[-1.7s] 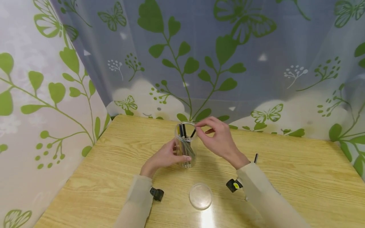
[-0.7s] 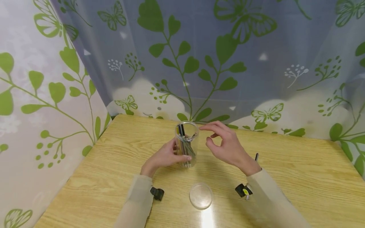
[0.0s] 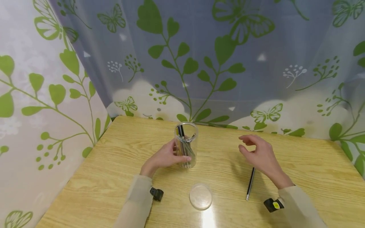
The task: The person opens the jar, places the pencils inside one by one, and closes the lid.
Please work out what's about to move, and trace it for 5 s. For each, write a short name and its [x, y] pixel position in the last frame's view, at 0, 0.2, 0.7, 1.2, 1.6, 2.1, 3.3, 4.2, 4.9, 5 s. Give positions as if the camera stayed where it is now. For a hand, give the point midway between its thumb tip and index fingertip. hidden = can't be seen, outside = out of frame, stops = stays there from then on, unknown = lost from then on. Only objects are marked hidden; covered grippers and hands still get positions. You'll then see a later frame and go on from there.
black striped pencil: [252, 178] [252, 178] [252, 177] [257, 179] [256, 173] [253, 163] [249, 123] [212, 116] [199, 123] [200, 122]
right hand: [236, 141] [244, 146] [251, 152] [252, 151] [255, 145] [258, 140] [270, 113] [226, 100] [211, 104] [210, 104]

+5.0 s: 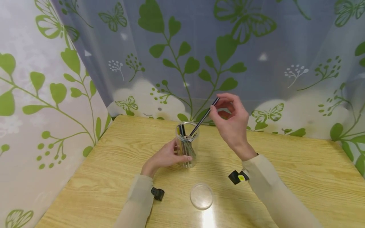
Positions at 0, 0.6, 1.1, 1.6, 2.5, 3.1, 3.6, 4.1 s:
black striped pencil: [201, 121] [195, 135] [190, 143] [187, 142] [186, 144] [186, 145] hidden hidden
right hand: [212, 104] [195, 116] [188, 125] [185, 125] [185, 127] [185, 128] [200, 129] [215, 162]

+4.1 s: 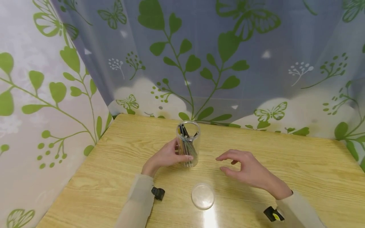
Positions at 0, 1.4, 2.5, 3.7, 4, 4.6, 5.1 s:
round translucent plastic lid: [202, 196] [204, 197] [228, 166] [214, 134] [208, 130] [195, 128] [193, 129]
right hand: [217, 162] [206, 197] [229, 168] [218, 140] [212, 135] [201, 133] [198, 132]

